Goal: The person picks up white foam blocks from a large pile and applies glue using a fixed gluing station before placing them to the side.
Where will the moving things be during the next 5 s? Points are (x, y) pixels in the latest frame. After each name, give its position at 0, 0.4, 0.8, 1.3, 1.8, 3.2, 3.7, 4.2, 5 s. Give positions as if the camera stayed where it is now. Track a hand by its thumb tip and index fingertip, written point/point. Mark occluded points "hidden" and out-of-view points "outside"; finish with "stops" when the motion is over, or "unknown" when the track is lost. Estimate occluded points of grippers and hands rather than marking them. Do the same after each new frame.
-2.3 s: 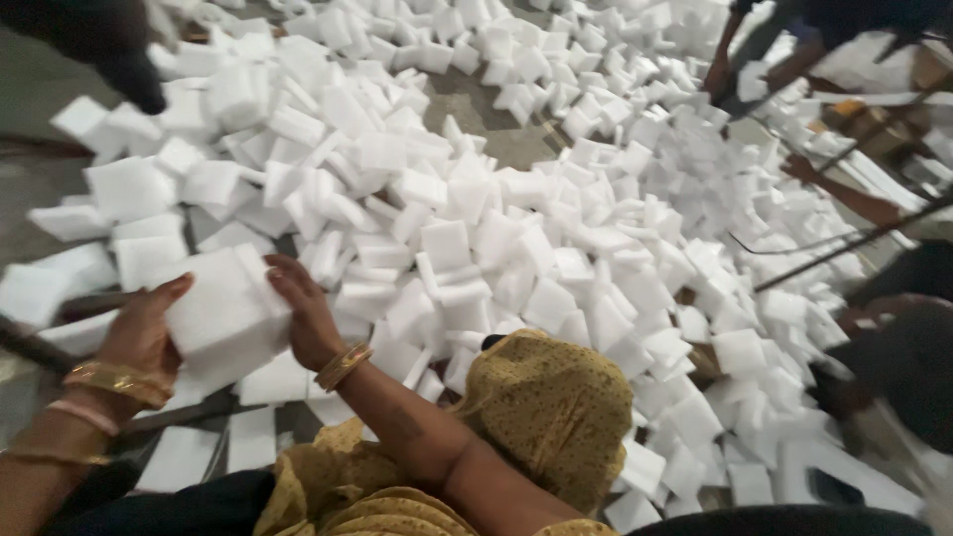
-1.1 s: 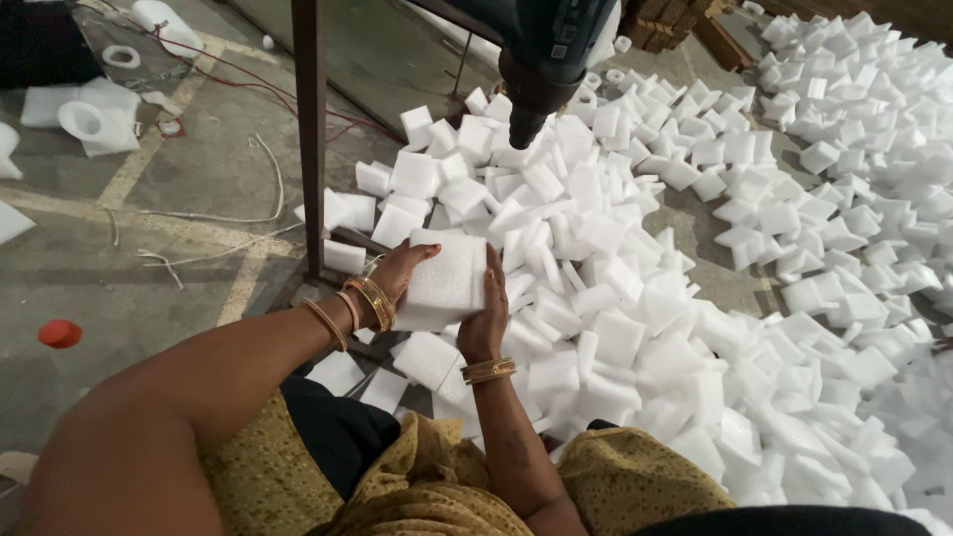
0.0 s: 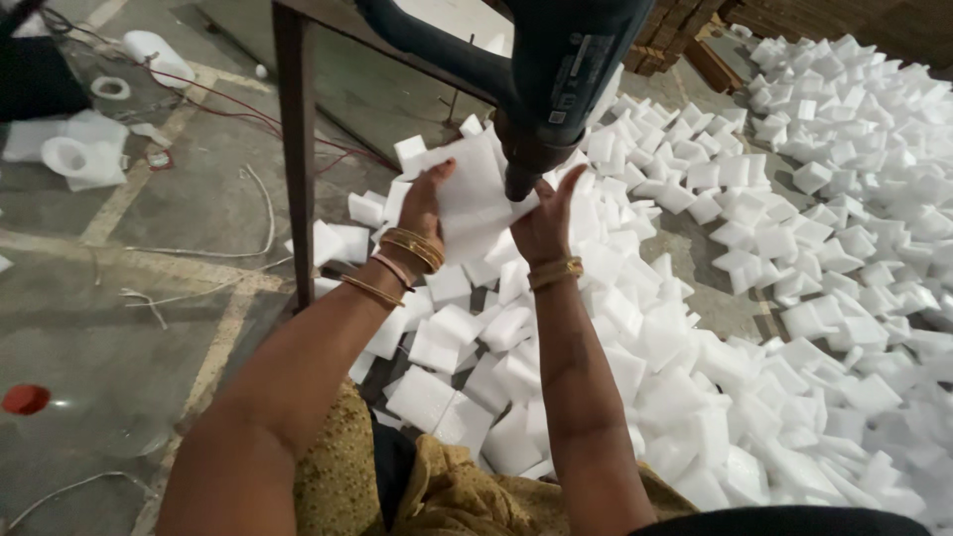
white foam block with end piece: (474, 197) (479, 216) (438, 300) (429, 318) (424, 310) (426, 282) (438, 318) (498, 275) (509, 249)
left hand: (451, 160)/(466, 162) (455, 190)/(465, 189) (427, 274)/(430, 270) (418, 289)/(425, 282) (417, 277)/(423, 268) (395, 249)/(402, 241) (406, 246)/(403, 245) (468, 226)/(456, 203) (488, 189)/(490, 164)
right hand: (578, 166)/(512, 153) (579, 213)/(511, 187) (504, 330)/(476, 272) (487, 349)/(469, 287) (476, 366)/(467, 291) (486, 325)/(470, 292) (462, 331)/(469, 300) (521, 268)/(519, 253) (528, 245)/(530, 234)

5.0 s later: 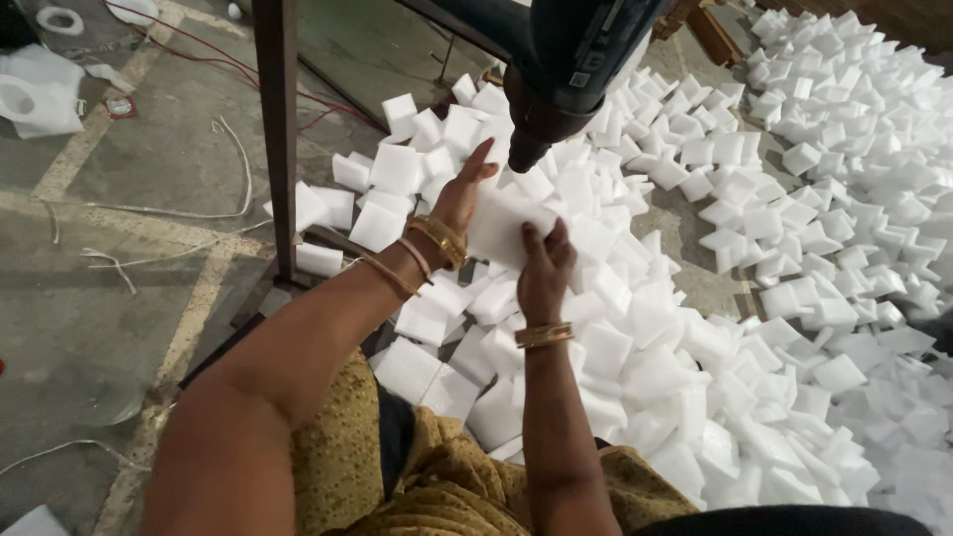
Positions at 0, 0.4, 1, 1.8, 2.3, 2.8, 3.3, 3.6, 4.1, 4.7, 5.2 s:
white foam block with end piece: (509, 229) (462, 280) (431, 330) (426, 310) (424, 310) (492, 368) hidden hidden hidden hidden hidden
left hand: (492, 166)/(494, 139) (445, 203)/(443, 194) (440, 228)/(446, 202) (428, 245)/(450, 261) (433, 275)/(456, 244) (418, 287)/(404, 260) (412, 316)/(405, 292) (403, 330)/(398, 307) (454, 349)/(458, 317) (442, 349)/(444, 320) (440, 344)/(442, 319)
right hand: (530, 227)/(532, 215) (486, 269)/(477, 266) (464, 303)/(453, 300) (429, 388)/(429, 339) (464, 301)/(473, 282) (506, 327)/(501, 312) (694, 275)/(685, 276) (622, 315)/(627, 299) (497, 261)/(492, 234) (539, 294)/(538, 281) (580, 279)/(581, 281)

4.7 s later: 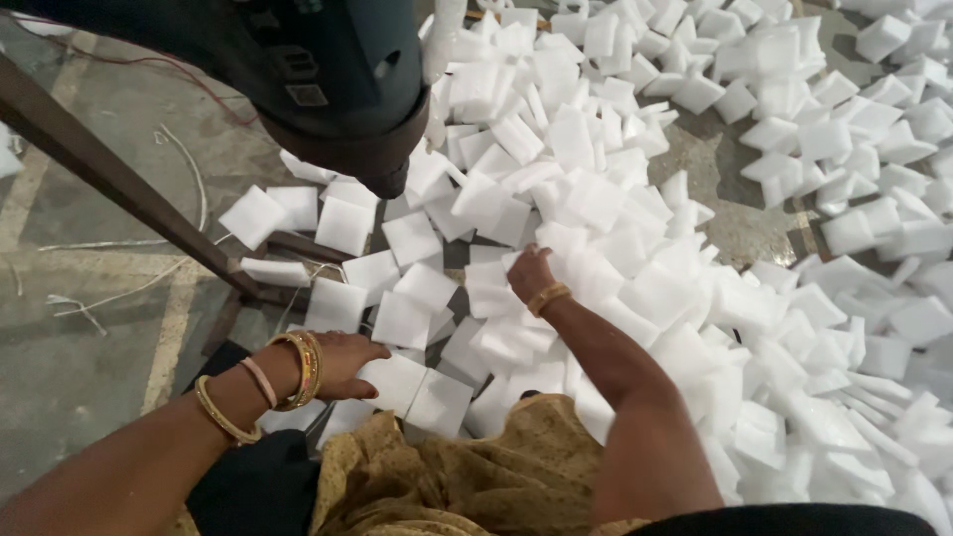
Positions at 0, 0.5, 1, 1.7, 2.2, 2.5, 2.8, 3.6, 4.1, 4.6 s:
white foam block: hidden hidden hidden (531, 291) (462, 345) (433, 303) (377, 310) (301, 331) (297, 347) (316, 339)
flat white foam square: hidden hidden hidden hidden hidden (451, 355) (435, 373) (351, 325) (349, 334) (357, 338)
left hand: (372, 397)/(383, 353) (374, 388)/(385, 349) (368, 376)/(375, 337) (357, 382)/(364, 341) (370, 384)/(377, 343) (398, 354)/(400, 323) (377, 315)/(359, 315) (276, 298)/(290, 303) (263, 302)/(294, 305) (296, 293)/(314, 282)
right hand: (526, 281)/(525, 265) (569, 261)/(572, 262) (517, 246)/(514, 234) (567, 313)/(555, 273) (502, 361)/(485, 350) (473, 371)/(464, 336) (459, 385)/(448, 366) (380, 328)/(358, 305) (342, 342)/(342, 294) (361, 346)/(359, 298)

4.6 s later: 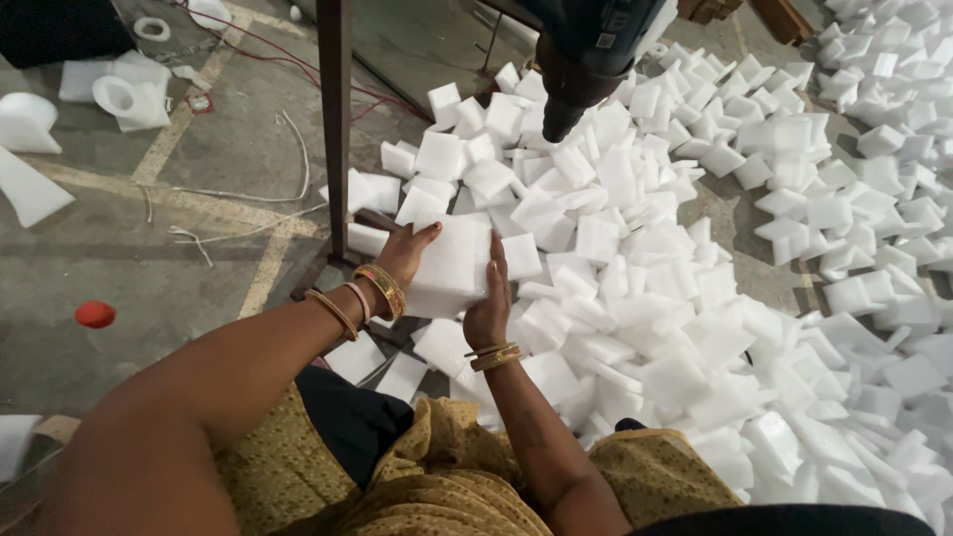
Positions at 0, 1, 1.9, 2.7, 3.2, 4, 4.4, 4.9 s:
white foam block: (447, 265) (516, 152) (444, 266) (412, 231) (460, 276) (560, 185) (511, 236) (462, 283)
flat white foam square: (487, 264) (559, 175) (479, 263) (421, 266) (484, 281) (589, 187) (540, 237) (495, 283)
left hand: (439, 226)/(440, 227) (495, 110)/(513, 117) (435, 230)/(434, 232) (371, 198)/(390, 204) (444, 203)/(442, 205) (520, 119)/(515, 112) (483, 181)/(484, 182) (446, 217)/(445, 199)
right hand: (492, 268)/(491, 234) (620, 138)/(554, 130) (495, 283)/(482, 228) (455, 286)/(445, 256) (483, 292)/(483, 271) (584, 174)/(589, 160) (521, 229)/(525, 213) (489, 257)/(486, 251)

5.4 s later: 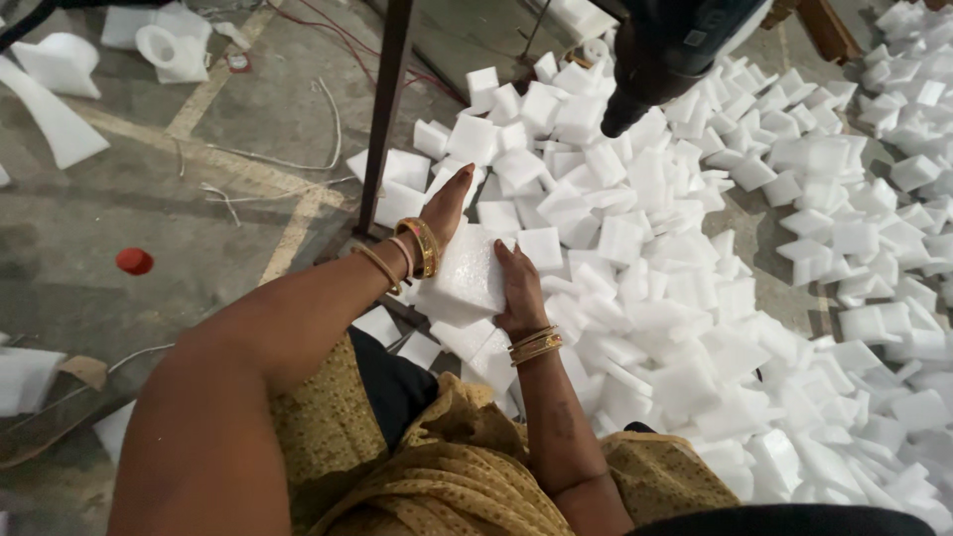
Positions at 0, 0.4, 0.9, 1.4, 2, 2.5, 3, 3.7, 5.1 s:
white foam block: (466, 275) (468, 276) (476, 252) (445, 313) hidden hidden hidden hidden hidden
left hand: (466, 170)/(473, 163) (471, 168)/(468, 180) (478, 197)/(495, 202) (464, 229)/(451, 214) (456, 265)/(444, 247) (508, 358)/(515, 329) (499, 323)/(503, 306) (495, 325)/(501, 311) (495, 335)/(506, 317)
right hand: (499, 243)/(488, 243) (503, 245)/(495, 240) (517, 274)/(534, 242) (477, 290)/(482, 286) (821, 254)/(812, 249) (603, 207)/(627, 189) (598, 237)/(598, 215) (568, 252)/(574, 254) (589, 273)/(606, 251)

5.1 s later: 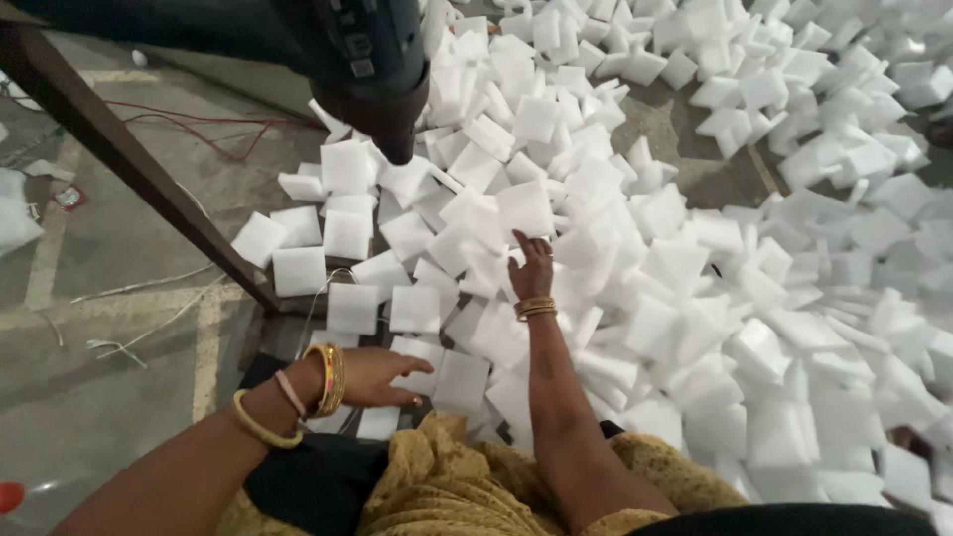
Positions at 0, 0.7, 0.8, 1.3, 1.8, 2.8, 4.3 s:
white foam block: (524, 211) (460, 302) (446, 322) hidden hidden hidden hidden
white foam block: hidden hidden hidden hidden (490, 322) (396, 320) (378, 344)
left hand: (415, 402)/(428, 368) (418, 399)/(425, 360) (417, 400)/(424, 361) (408, 393)/(416, 358) (407, 381)/(414, 339) (401, 314)/(371, 303) (391, 321)/(373, 320)
right hand: (511, 259)/(515, 231) (483, 272)/(476, 267) (459, 291)/(454, 291) (662, 182)/(688, 172) (476, 290)/(490, 277) (515, 327)/(515, 304) (525, 318)/(526, 287)

